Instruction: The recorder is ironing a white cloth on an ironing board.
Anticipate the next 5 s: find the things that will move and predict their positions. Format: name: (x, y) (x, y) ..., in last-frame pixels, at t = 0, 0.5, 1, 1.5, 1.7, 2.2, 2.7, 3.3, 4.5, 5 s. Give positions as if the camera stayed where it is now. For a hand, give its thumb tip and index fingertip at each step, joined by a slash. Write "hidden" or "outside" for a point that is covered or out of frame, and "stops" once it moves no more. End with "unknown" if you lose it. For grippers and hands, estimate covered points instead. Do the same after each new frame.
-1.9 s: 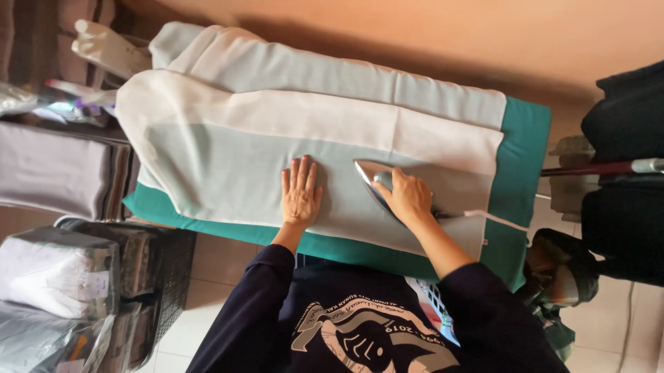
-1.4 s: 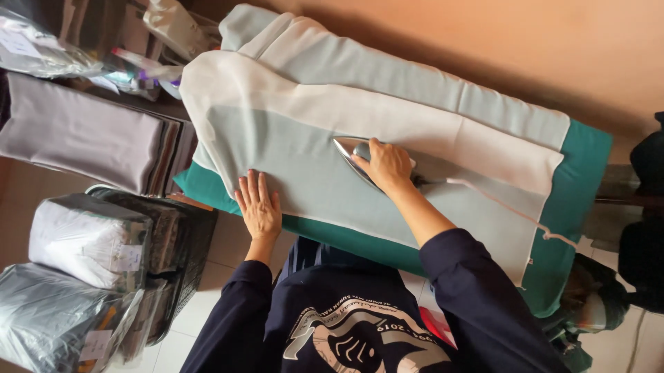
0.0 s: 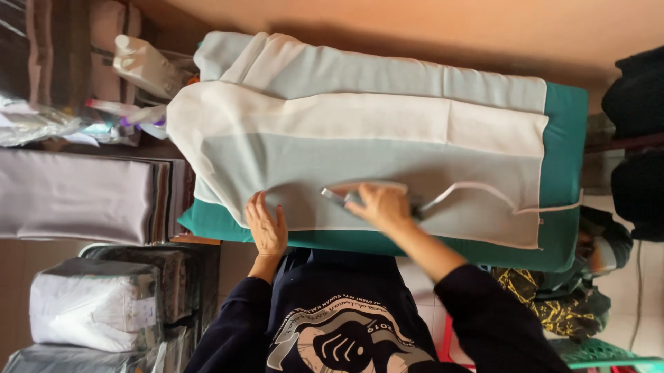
grey electric iron: (368, 201) (404, 228) (455, 173) (450, 219) (475, 177) (443, 228) (537, 214) (582, 152) stops
white cloth: (358, 145) (358, 145) (358, 145) (358, 145) (358, 145) (358, 145) (358, 145) (362, 140) (370, 135) (360, 161)
left hand: (278, 206)/(262, 191) (351, 190)/(344, 161) (351, 191)/(347, 162) (366, 191)/(356, 162) (366, 192)/(356, 162) (362, 186)/(350, 159) (342, 188)/(323, 168) (285, 196)/(260, 213) (232, 181)/(237, 178) (231, 241)/(233, 238)
right hand: (346, 207)/(364, 195) (383, 232)/(400, 222) (437, 176)/(455, 166) (435, 218)/(452, 212) (462, 178)/(480, 169) (430, 228)/(447, 222) (548, 199)/(567, 211) (597, 130)/(619, 135) (543, 226)/(553, 215) (523, 273)/(523, 265)

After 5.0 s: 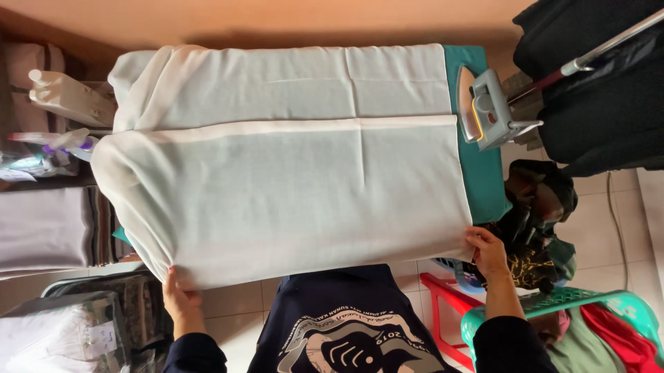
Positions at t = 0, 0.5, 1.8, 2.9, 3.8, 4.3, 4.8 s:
grey electric iron: (485, 108) (485, 108) (486, 121) (393, 220) (388, 169) (360, 219) (333, 202)
left hand: (170, 267)/(174, 265) (188, 288)/(188, 291) (372, 201)/(374, 174) (320, 200)/(309, 177) (285, 208)/(273, 188) (278, 207)/(267, 186) (262, 212)/(249, 193)
right hand: (469, 236)/(468, 228) (469, 246)/(466, 240) (490, 102)/(504, 111) (382, 231)/(395, 216) (366, 173)/(381, 160) (339, 221)/(358, 213) (309, 206)/(328, 194)

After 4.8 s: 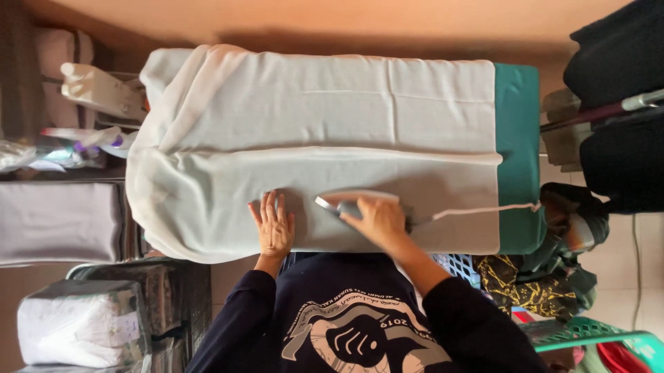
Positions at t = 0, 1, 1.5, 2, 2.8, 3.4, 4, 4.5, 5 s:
grey electric iron: (363, 209) (308, 218) (284, 216) (404, 211) (429, 209) (429, 209) (419, 203) (457, 130) (435, 227)
left hand: (291, 214)/(280, 194) (212, 229)/(192, 215) (212, 209)/(193, 194) (251, 152)/(240, 134) (302, 82)/(300, 78) (297, 56)/(296, 55) (377, 167)/(384, 151) (397, 194)/(401, 166) (393, 183)/(393, 155)
right hand: (344, 217)/(363, 206) (277, 232)/(296, 212) (256, 227)/(274, 206) (389, 209)/(408, 202) (490, 86)/(501, 85) (496, 63)/(501, 61) (425, 195)/(442, 182) (461, 116)/(489, 119) (441, 226)/(460, 216)

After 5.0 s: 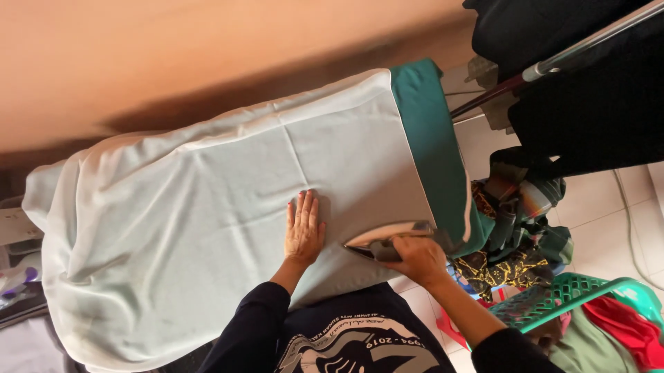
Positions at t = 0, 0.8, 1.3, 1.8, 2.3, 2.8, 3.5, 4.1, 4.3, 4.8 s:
grey electric iron: (392, 242) (376, 209) (326, 192) (327, 226) (334, 165) (325, 250) (243, 188) (259, 261) (239, 231) (217, 222)
white cloth: (237, 216) (237, 216) (237, 216) (237, 216) (237, 216) (237, 216) (237, 216) (259, 212) (251, 213) (253, 209)
left hand: (323, 225)/(314, 198) (307, 233)/(297, 210) (266, 273)/(253, 256) (247, 272)/(231, 257) (243, 273)/(227, 258) (228, 277)/(211, 265) (184, 291)/(162, 282) (97, 244)/(89, 242) (68, 242)/(64, 242) (98, 267)/(65, 263)
right hand: (379, 259)/(396, 242) (353, 223)/(374, 212) (298, 215)/(317, 195) (295, 248)/(315, 229) (299, 187)/(320, 167) (290, 281)/(307, 254) (191, 215)/(210, 192) (224, 308)/(222, 283) (187, 280)/(193, 247) (154, 259)/(172, 234)

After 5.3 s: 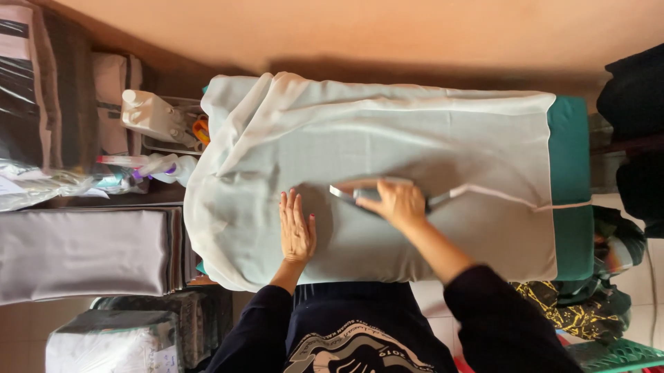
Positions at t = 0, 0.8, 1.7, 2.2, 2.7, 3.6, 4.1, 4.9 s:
grey electric iron: (378, 197) (411, 246) (452, 252) (475, 152) (485, 241) (492, 241) (525, 155) (563, 158)
left hand: (311, 214)/(297, 193) (347, 211)/(331, 188) (386, 209)/(369, 187) (396, 213)/(378, 192) (394, 212)/(377, 191) (387, 208)/(364, 198) (383, 211)/(364, 201) (380, 210)/(362, 200)
right hand: (359, 203)/(383, 189) (390, 257)/(412, 247) (436, 267)/(450, 252) (458, 161)/(480, 150) (471, 260)/(485, 244) (476, 253)/(490, 239) (508, 162)/(529, 151) (545, 155)/(572, 154)

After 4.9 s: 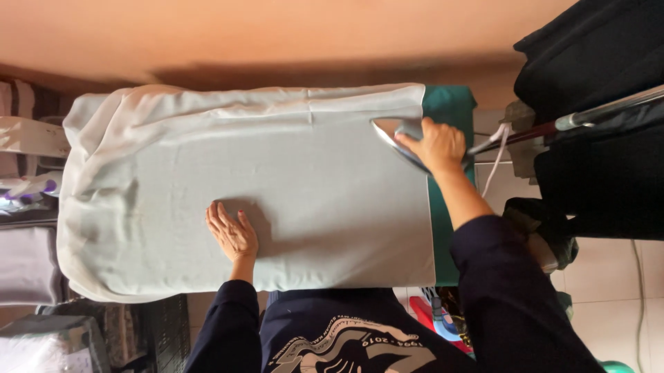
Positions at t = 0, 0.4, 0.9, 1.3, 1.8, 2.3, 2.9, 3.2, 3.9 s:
grey electric iron: (415, 143) (344, 235) (308, 150) (288, 220) (222, 157) (253, 222) (405, 151) (465, 173) (479, 130)
left hand: (241, 211)/(219, 203) (233, 216)/(213, 207) (224, 228)/(205, 214) (210, 233)/(189, 219) (201, 241)/(175, 228) (196, 224)/(173, 212) (217, 210)/(196, 199) (215, 212)/(194, 204) (208, 223)/(193, 219)
right hand: (396, 141)/(426, 138) (326, 251)/(348, 233) (289, 160)/(315, 146) (271, 239)/(291, 217) (205, 173)/(226, 153) (236, 233)/(256, 211) (399, 138)/(421, 146) (462, 158)/(484, 171) (478, 118)/(503, 116)

